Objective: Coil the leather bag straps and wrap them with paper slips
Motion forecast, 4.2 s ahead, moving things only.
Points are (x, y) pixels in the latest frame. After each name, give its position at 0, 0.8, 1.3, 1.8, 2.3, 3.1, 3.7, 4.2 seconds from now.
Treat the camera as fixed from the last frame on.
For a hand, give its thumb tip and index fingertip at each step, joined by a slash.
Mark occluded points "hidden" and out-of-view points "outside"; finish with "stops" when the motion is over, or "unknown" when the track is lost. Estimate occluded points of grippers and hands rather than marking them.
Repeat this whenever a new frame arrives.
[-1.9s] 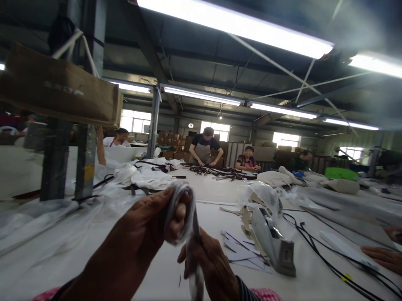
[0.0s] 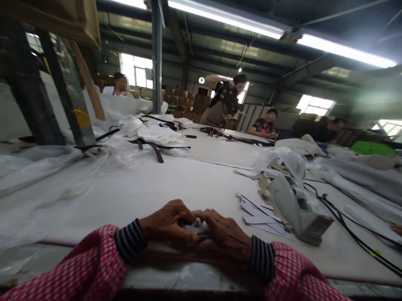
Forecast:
plastic-sleeved leather strap with metal clasp: (196, 228) (189, 217) (186, 227) (186, 219) (187, 212) (187, 202) (206, 193) (220, 202)
left hand: (198, 241)/(183, 237) (193, 242)/(191, 233) (181, 252)/(182, 242) (177, 241)/(182, 238) (176, 222)/(182, 224) (188, 216)/(185, 214) (215, 198)/(205, 205) (219, 189)/(223, 193)
right hand: (197, 246)/(192, 218) (194, 241)/(193, 233) (194, 244)/(187, 227) (195, 232)/(187, 216) (194, 224)/(188, 213) (234, 207)/(230, 198) (267, 223)/(264, 221) (262, 217)/(260, 221)

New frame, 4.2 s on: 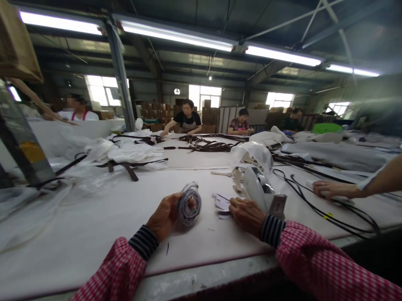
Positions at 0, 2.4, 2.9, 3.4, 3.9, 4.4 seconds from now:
plastic-sleeved leather strap with metal clasp: (188, 207) hidden (172, 210) (168, 222) (162, 225) (165, 226)
white paper slip: (223, 203) hidden hidden (174, 220) (168, 221) (169, 225)

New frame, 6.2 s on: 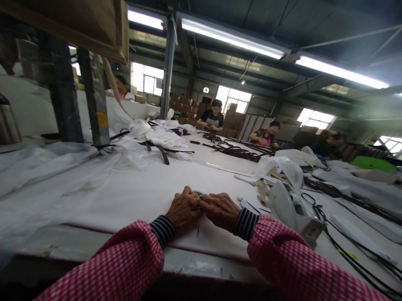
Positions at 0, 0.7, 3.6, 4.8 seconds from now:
white paper slip: (206, 208) (207, 209) (203, 193) (204, 191)
left hand: (203, 210)/(201, 212) (201, 215)/(202, 209) (202, 197)/(197, 199) (205, 193)/(200, 198)
right hand: (205, 207)/(201, 208) (212, 223)/(205, 215) (272, 221)/(275, 232) (207, 193)/(208, 202)

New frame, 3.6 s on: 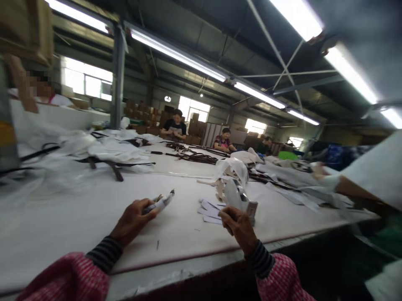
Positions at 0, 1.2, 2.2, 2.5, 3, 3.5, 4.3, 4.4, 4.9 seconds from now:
white paper slip: (161, 203) (162, 201) (155, 191) (155, 193) (155, 193) (154, 193) (156, 195) stops
left hand: (160, 208)/(156, 211) (163, 203)/(159, 209) (149, 193)/(147, 204) (151, 195)/(149, 206) (149, 193)/(149, 203) stops
right hand: (219, 212)/(222, 220) (165, 202)/(167, 211) (152, 192)/(158, 205) (154, 194)/(159, 209) (154, 195)/(154, 208) (153, 199)/(154, 209) (155, 202)/(155, 210) stops

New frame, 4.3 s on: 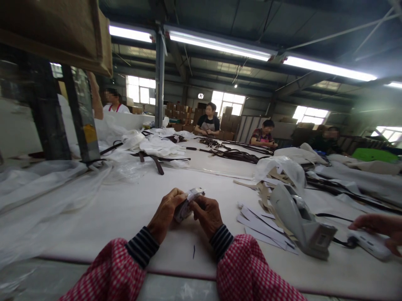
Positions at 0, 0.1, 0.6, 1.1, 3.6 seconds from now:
left hand: (188, 192)/(185, 201) (188, 192)/(185, 201) (188, 192)/(185, 201) (180, 189)/(181, 197) (193, 196)/(191, 197)
right hand: (190, 202)/(191, 211) (191, 202)/(191, 211) (191, 202)/(192, 211) (204, 191)/(205, 198) (192, 213)/(189, 213)

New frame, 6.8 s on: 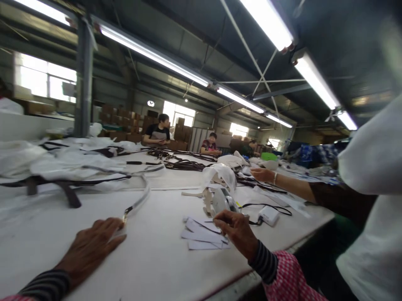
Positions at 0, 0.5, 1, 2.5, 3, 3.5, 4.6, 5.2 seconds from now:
long leather strap in clear sleeve: (146, 192) (130, 189) (135, 193) (169, 268) outside hidden outside outside
left hand: (118, 236)/(124, 232) (119, 232)/(119, 237) (114, 228)/(117, 232) unknown
right hand: (215, 221)/(214, 225) (136, 197)/(141, 200) (140, 198)/(141, 194) outside unknown

